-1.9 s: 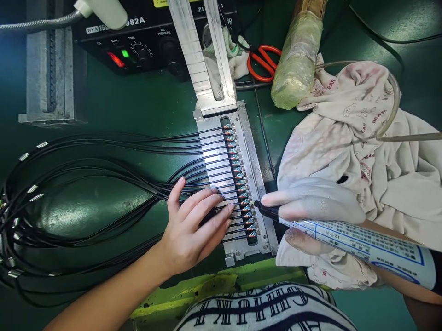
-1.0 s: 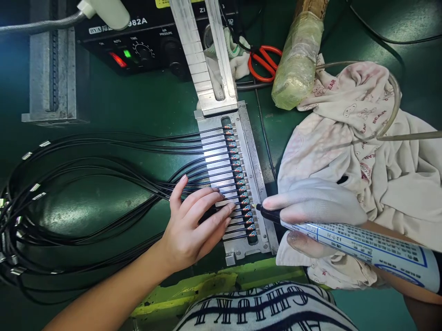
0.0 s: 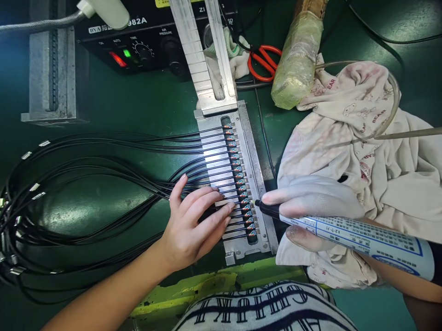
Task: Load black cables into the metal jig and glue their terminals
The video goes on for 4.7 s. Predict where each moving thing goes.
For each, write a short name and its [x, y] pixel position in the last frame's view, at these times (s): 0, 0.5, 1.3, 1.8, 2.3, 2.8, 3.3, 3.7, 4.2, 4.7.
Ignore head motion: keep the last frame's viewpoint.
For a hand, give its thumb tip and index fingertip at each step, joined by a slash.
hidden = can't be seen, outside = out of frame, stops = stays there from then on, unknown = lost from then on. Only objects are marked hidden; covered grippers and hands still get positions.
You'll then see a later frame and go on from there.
black glue pen with blue-white label: [352, 234] [353, 234] [353, 236] [354, 237] [353, 232] [354, 233] [354, 235] [353, 237] [354, 236] [361, 243]

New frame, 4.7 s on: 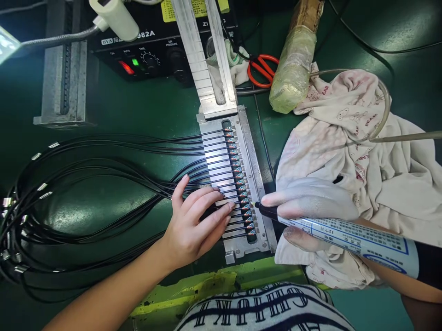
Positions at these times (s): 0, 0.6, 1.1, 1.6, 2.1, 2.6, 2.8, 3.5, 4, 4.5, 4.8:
black glue pen with blue-white label: [352, 236] [402, 214] [377, 260] [368, 265] [364, 262] [361, 260] [361, 262] [360, 260] [359, 255] stops
left hand: [224, 214]/[233, 207] [239, 242]/[239, 217] [247, 247]/[241, 224] [248, 245]/[242, 222] stops
right hand: [280, 229]/[277, 214] [350, 214]/[335, 201] [288, 235]/[289, 223] [282, 234]/[284, 224] [284, 234]/[283, 223] [284, 235]/[282, 224] [285, 235]/[282, 226] [284, 236]/[283, 226] [284, 235]/[283, 223] stops

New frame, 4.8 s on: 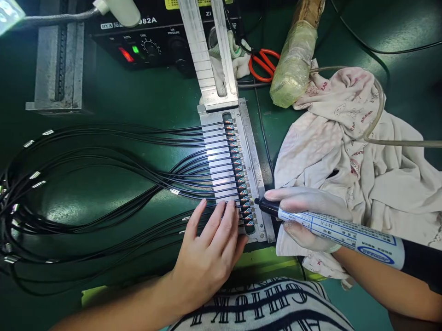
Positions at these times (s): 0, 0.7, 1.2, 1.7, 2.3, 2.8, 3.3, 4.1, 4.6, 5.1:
black glue pen with blue-white label: [352, 235] [351, 238] [350, 234] [351, 235] [353, 238] [353, 238] [351, 234] [352, 238] [360, 254] [355, 250]
right hand: [281, 221]/[280, 208] [282, 225]/[282, 210] [280, 220]/[282, 207] [281, 220]/[281, 207] [282, 224]/[283, 211] [282, 223]/[281, 211] [280, 220]/[282, 208] [282, 224]/[281, 212] [293, 239]/[293, 222] [282, 230]/[283, 218]

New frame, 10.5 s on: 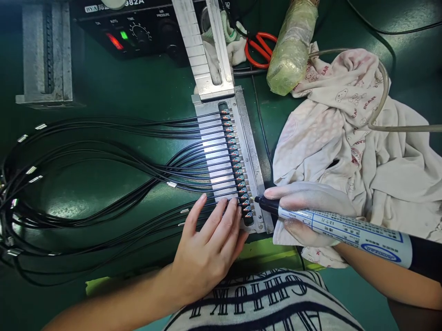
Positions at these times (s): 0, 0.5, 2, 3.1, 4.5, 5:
black glue pen with blue-white label: [352, 233] [352, 232] [359, 248] [364, 248] stops
left hand: [244, 229]/[244, 211] [243, 229]/[243, 211] [246, 237]/[246, 221] stops
right hand: [279, 218]/[279, 207] [280, 216]/[280, 206] [281, 228]/[281, 217] [286, 225]/[283, 218] stops

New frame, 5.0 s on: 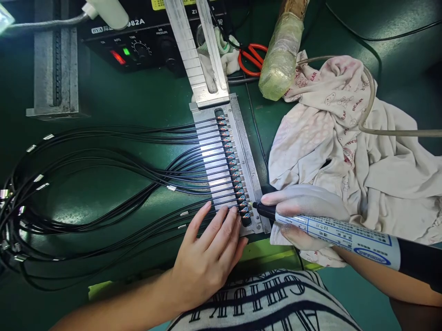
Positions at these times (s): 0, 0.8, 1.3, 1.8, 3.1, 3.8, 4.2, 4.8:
black glue pen with blue-white label: [350, 238] [349, 237] [348, 240] [348, 237] [347, 238] [346, 240] [344, 240] [339, 239]

